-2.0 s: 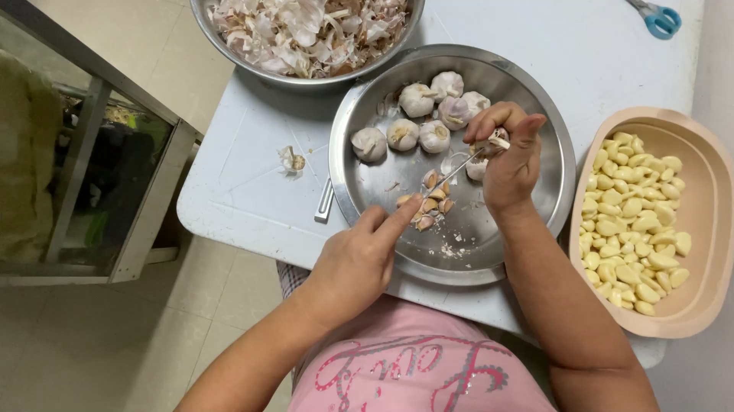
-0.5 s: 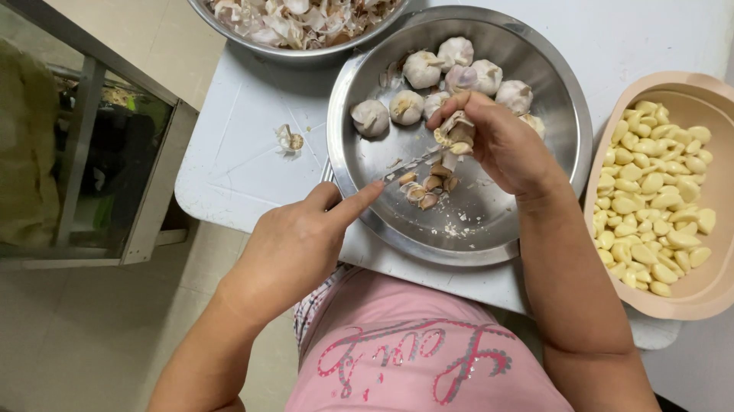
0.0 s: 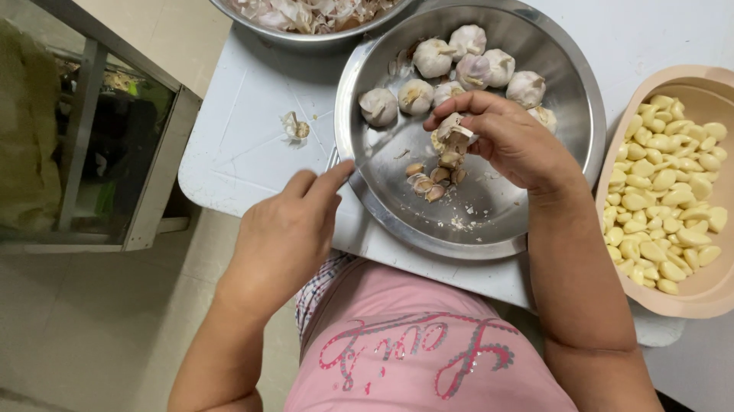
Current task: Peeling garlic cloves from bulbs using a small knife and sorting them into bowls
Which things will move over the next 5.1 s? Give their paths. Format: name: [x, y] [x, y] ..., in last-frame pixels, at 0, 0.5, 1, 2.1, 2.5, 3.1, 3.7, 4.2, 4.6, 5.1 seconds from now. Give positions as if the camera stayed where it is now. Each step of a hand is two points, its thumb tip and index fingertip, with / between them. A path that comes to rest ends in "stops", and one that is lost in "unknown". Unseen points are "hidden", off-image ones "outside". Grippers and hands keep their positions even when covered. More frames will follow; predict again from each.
small green-handled knife: [367, 158] hidden hidden [443, 134] stops
partly broken garlic bulb: [452, 136] [453, 128] [456, 115] [464, 160] [462, 161] [465, 153] [473, 153] [466, 156] [456, 165] [474, 150]
left hand: [331, 203]/[348, 166] [404, 126]/[413, 108] [444, 125]/[447, 104] [449, 169]/[461, 145] [449, 167]/[461, 147] [447, 145]/[460, 142] [443, 139]/[455, 142] [460, 156]/[466, 141] [443, 162]/[462, 147] [440, 149]/[463, 137]
right hand: [460, 123]/[437, 117] [464, 127]/[444, 98] [458, 111]/[451, 95] [460, 163]/[460, 144] [457, 167]/[459, 148] [477, 157]/[479, 130] [482, 155]/[490, 126] [467, 162]/[477, 134] [452, 169]/[456, 150] [480, 155]/[485, 128]

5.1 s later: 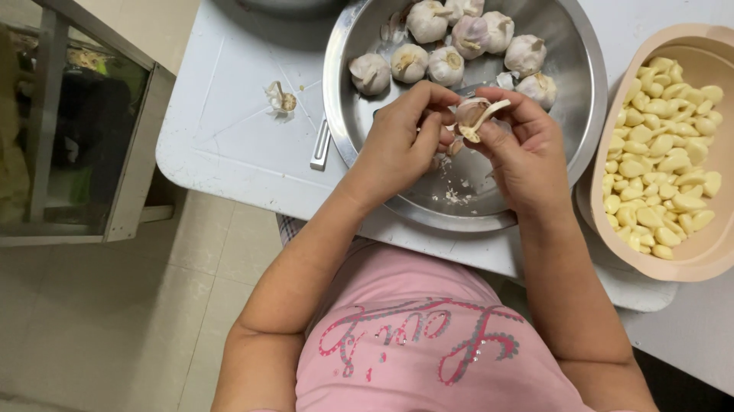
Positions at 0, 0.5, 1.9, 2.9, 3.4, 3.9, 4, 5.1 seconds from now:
partly broken garlic bulb: [471, 117] [467, 123] [466, 113] [468, 122] [478, 127] [479, 133] [479, 134] [472, 128]
left hand: [436, 116]/[460, 102] [464, 128]/[456, 110] [467, 124]/[470, 84] [456, 131]/[481, 72] [455, 142]/[482, 89] [460, 144]/[488, 88] [459, 146]/[486, 88] [459, 117]/[468, 83]
right hand: [478, 123]/[482, 93] [477, 125]/[475, 99] [470, 123]/[477, 95] [478, 119]/[482, 90] [474, 124]/[484, 111] [467, 126]/[478, 115] [466, 127]/[475, 116] [480, 125]/[485, 115]

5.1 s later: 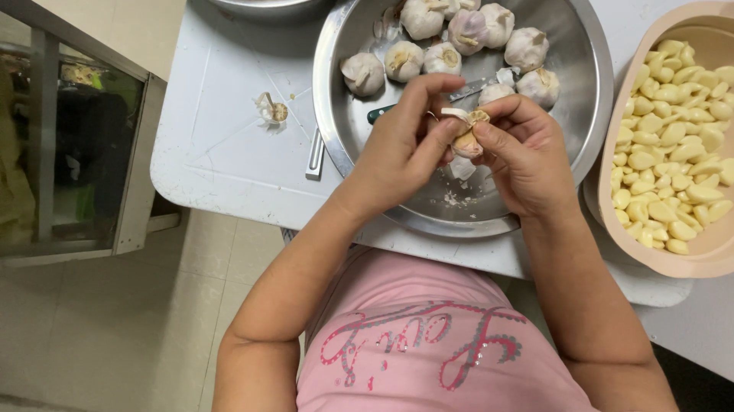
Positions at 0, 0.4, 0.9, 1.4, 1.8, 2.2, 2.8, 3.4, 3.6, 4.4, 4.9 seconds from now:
small green-handled knife: [436, 100] [436, 100] [436, 100] [436, 100] [436, 100] [427, 100] [452, 141] [440, 160] [437, 160] [447, 170] [416, 112]
partly broken garlic bulb: [468, 133] [463, 133] [486, 108] [472, 111] [506, 93] [520, 86] [542, 88] [544, 102] [539, 103] [535, 104] [535, 88]
left hand: [454, 123]/[461, 86] [452, 127]/[449, 117] [440, 142]/[442, 127] [462, 126]/[461, 97] [423, 103]/[437, 74] [395, 107]/[404, 98] [403, 176]/[433, 136] [375, 198]/[414, 157] [364, 201]/[410, 159] [402, 198]/[428, 170] [368, 146]/[401, 109]
right hand: [477, 128]/[482, 117] [473, 123]/[470, 103] [495, 113]/[503, 93] [478, 122]/[479, 110] [494, 105]/[513, 80] [530, 87]/[525, 62] [572, 72]/[540, 71] [575, 82]/[541, 87] [572, 81]/[533, 87] [571, 83]/[529, 86] [542, 92]/[540, 66]

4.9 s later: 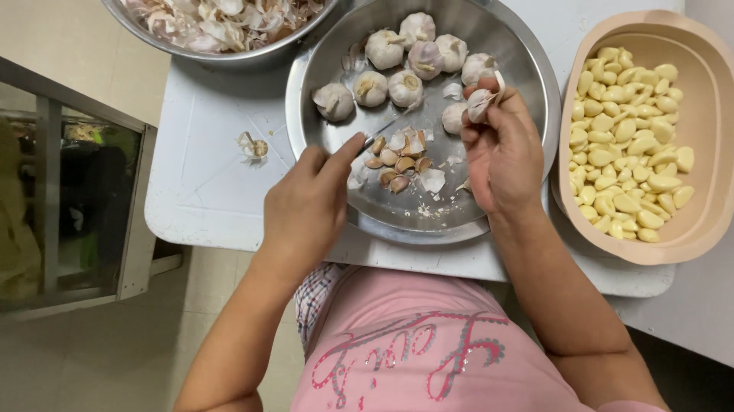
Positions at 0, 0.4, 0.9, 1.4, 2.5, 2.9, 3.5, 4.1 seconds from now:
small green-handled knife: [374, 137] [397, 120] [393, 130] stops
partly broken garlic bulb: [482, 104] [444, 113] [436, 127] [432, 129] [447, 122] [452, 127] [438, 130] [425, 126]
left hand: [336, 171]/[360, 136] [393, 139]/[402, 112] [428, 128]/[433, 124] [420, 130]/[428, 123] [446, 145]/[438, 106] [443, 153]/[444, 125] [431, 143]/[434, 128] [393, 121]/[409, 109]
right hand: [488, 108]/[483, 86] [449, 121]/[456, 96] [442, 128]/[445, 115] [441, 132]/[443, 123] [455, 120]/[453, 114] [460, 134]/[454, 122] [446, 133]/[440, 127] [439, 146]/[440, 121]

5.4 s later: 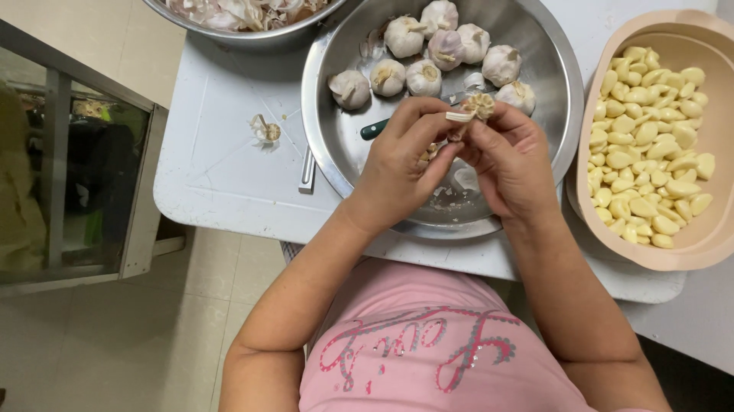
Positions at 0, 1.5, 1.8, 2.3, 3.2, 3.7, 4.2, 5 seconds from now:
small green-handled knife: [417, 118] [417, 118] [418, 112] [454, 91] [484, 91] [489, 86] stops
partly broken garlic bulb: [470, 113] [477, 110] [483, 103] [497, 102] [480, 95] [483, 100] stops
left hand: [455, 137]/[460, 117] outside [407, 116]/[408, 114] [433, 113]/[433, 78] [464, 126]/[474, 74] [467, 127]/[481, 79] [464, 127]/[475, 87] [464, 121]/[472, 82]
right hand: [475, 122]/[470, 104] [483, 118]/[482, 97] [491, 115]/[494, 90] [510, 103]/[502, 85] [483, 102]/[483, 74] [484, 107]/[477, 80] [483, 105]/[479, 81] [478, 104]/[482, 78]

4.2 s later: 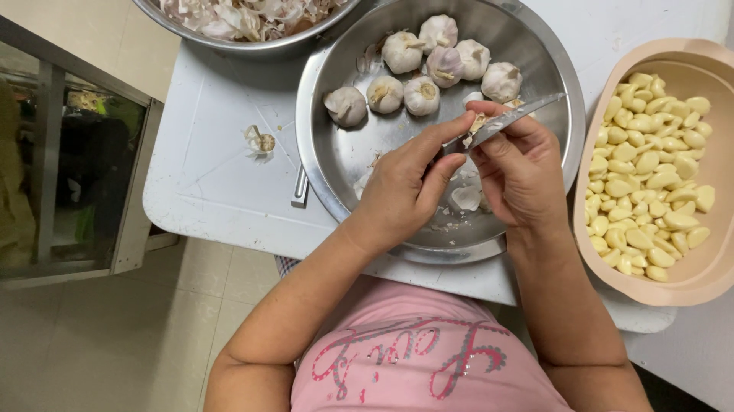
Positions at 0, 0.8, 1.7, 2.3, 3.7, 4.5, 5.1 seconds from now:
small green-handled knife: [482, 132] [482, 131] [478, 83] hidden [494, 151] [487, 155] [489, 157]
partly broken garlic bulb: [477, 126] [476, 127] [477, 141] hidden hidden hidden hidden
left hand: [461, 157]/[473, 118] [460, 152]/[470, 114] [445, 122]/[459, 88] [376, 38]/[362, 72] [466, 174]/[481, 125] [464, 182]/[476, 133] [465, 185]/[478, 136]
right hand: [482, 131]/[479, 104] [477, 131]/[483, 103] [486, 140]/[482, 118] [454, 145]/[442, 129] [491, 147]/[481, 115] [493, 130]/[486, 112] [491, 143]/[482, 120]

